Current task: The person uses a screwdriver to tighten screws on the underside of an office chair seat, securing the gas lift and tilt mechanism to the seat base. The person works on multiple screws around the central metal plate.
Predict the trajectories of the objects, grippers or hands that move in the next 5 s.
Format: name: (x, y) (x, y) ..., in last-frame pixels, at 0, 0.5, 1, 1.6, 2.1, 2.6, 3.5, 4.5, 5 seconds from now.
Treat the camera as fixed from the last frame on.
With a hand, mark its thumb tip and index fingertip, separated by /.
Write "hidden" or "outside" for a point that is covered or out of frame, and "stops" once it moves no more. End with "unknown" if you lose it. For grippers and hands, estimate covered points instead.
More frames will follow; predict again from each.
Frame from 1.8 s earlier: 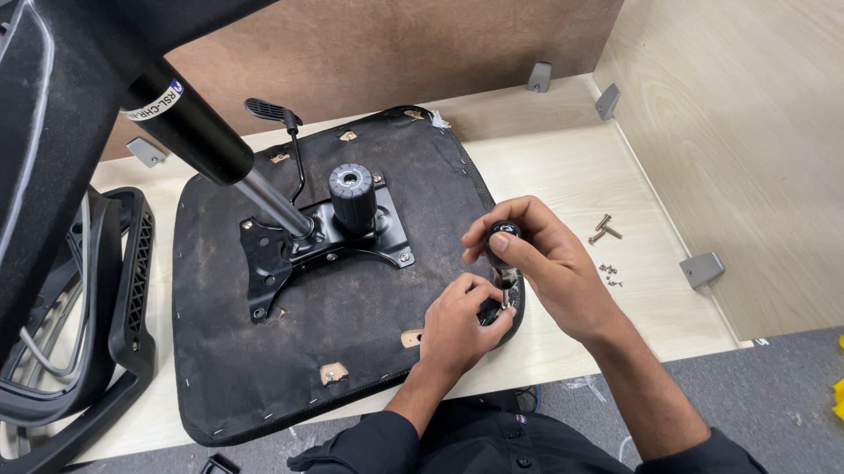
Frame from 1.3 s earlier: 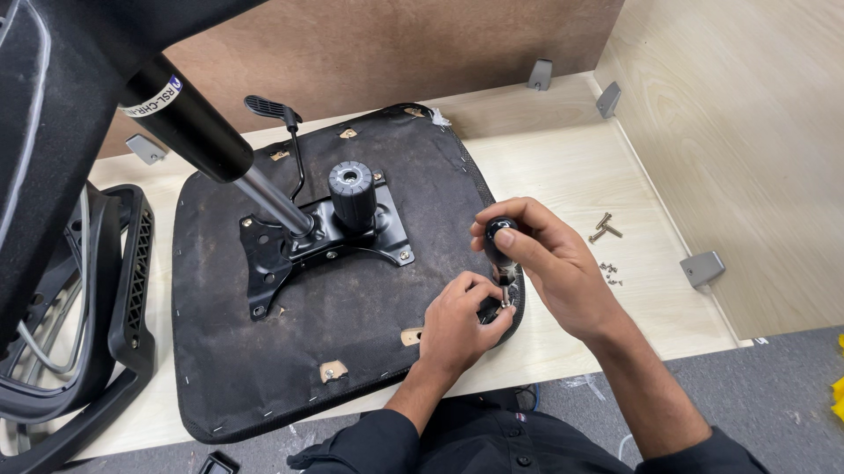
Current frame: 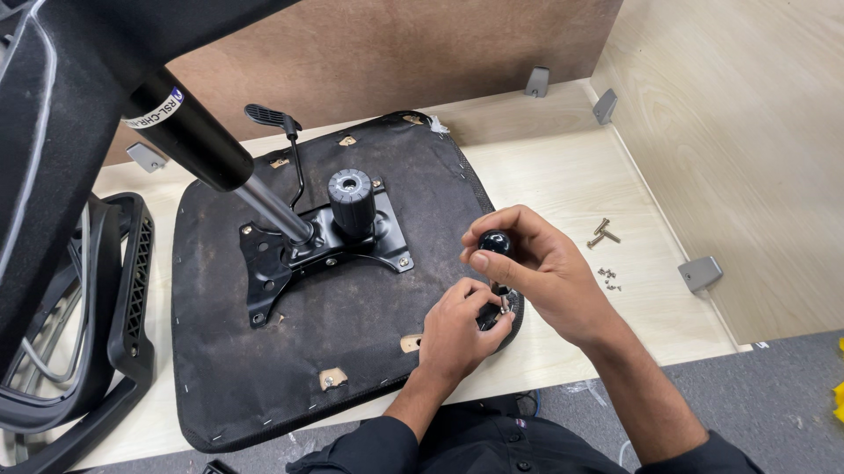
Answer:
black-handled screwdriver: (497, 255) (500, 255) (500, 257) (499, 259) (504, 263) (510, 258) (503, 258) (517, 262) (515, 276)
right hand: (482, 256)/(477, 235) (504, 240)/(475, 231) (505, 244)/(475, 231) (506, 249)/(473, 235) (519, 250)/(480, 238) (506, 254)/(499, 231) (510, 251)/(487, 231) (522, 265)/(505, 241) (504, 285)/(521, 247)

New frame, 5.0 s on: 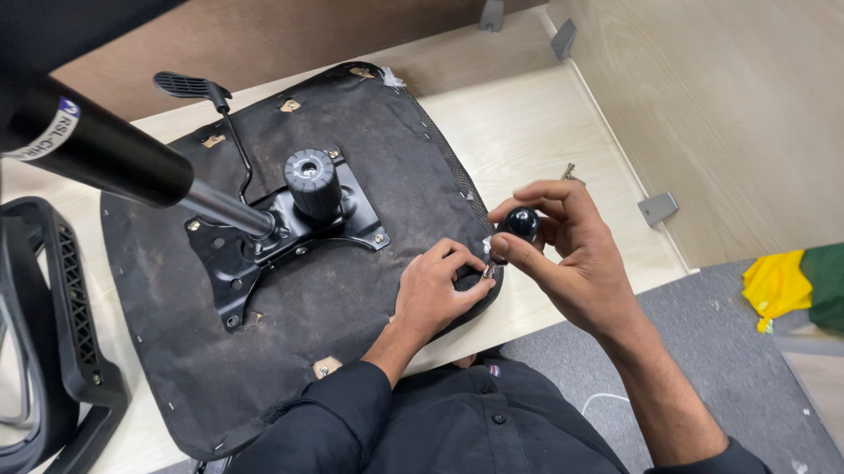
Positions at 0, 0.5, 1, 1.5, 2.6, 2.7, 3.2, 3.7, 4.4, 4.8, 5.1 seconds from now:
left hand: (491, 284)/(480, 271) (485, 286)/(476, 271) (501, 286)/(487, 234) (508, 267)/(502, 240) (505, 258)/(507, 229) (507, 261)/(509, 230) (510, 264)/(511, 233) (509, 263)/(508, 230) (509, 261)/(510, 235) (509, 257)/(508, 234) (507, 258)/(502, 229)
right hand: (503, 244)/(517, 201) (509, 251)/(527, 215) (524, 249)/(524, 204) (499, 260)/(522, 225) (514, 261)/(522, 204) (515, 256)/(512, 207) (520, 262)/(517, 214) (512, 252)/(521, 205) (515, 255)/(517, 206) (511, 254)/(515, 198) (502, 253)/(512, 206)

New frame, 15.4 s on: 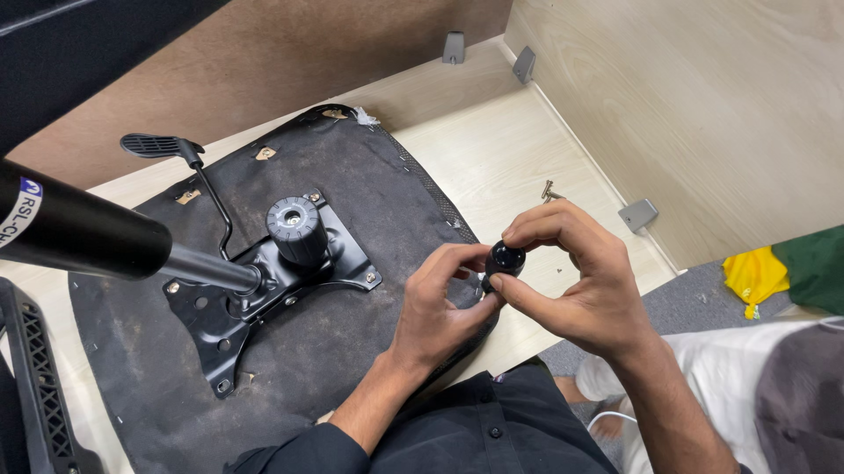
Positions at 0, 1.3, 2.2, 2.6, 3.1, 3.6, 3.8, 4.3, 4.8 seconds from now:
right hand: (502, 279)/(509, 242) (506, 281)/(509, 230) (508, 278)/(509, 235) (508, 277)/(512, 230) (508, 273)/(508, 224) (518, 281)/(515, 232) (521, 275)/(510, 233) (522, 276)/(519, 233) (511, 283)/(523, 242)

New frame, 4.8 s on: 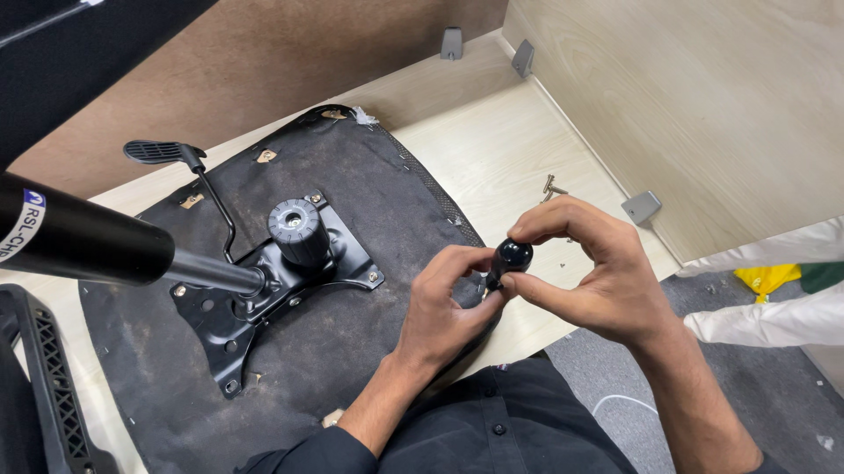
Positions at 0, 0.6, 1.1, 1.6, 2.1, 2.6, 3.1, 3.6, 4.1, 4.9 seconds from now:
black-handled screwdriver: (509, 261) (512, 272) (521, 270) (529, 250) (521, 250) (524, 269) (525, 271) (516, 281) (520, 272) (554, 240)
small black plastic bracket: hidden (465, 307) (477, 311) (478, 307) (483, 307) (484, 307) (483, 310) (481, 310) (481, 311) (440, 352)
left hand: (509, 289)/(501, 258) (480, 313)/(476, 289) (499, 309)/(494, 296) (498, 299)/(490, 299) (502, 299)/(495, 295) (502, 299)/(495, 295) (500, 300)/(493, 297) (499, 302)/(491, 300) (497, 302)/(491, 299) (460, 342)/(422, 327)
right hand: (507, 282)/(517, 241) (519, 296)/(500, 252) (534, 284)/(506, 248) (568, 245)/(533, 226) (538, 253)/(527, 223) (543, 284)/(541, 251) (531, 267)/(551, 252) (526, 288)/(517, 267) (517, 282)/(505, 257) (564, 261)/(563, 227)

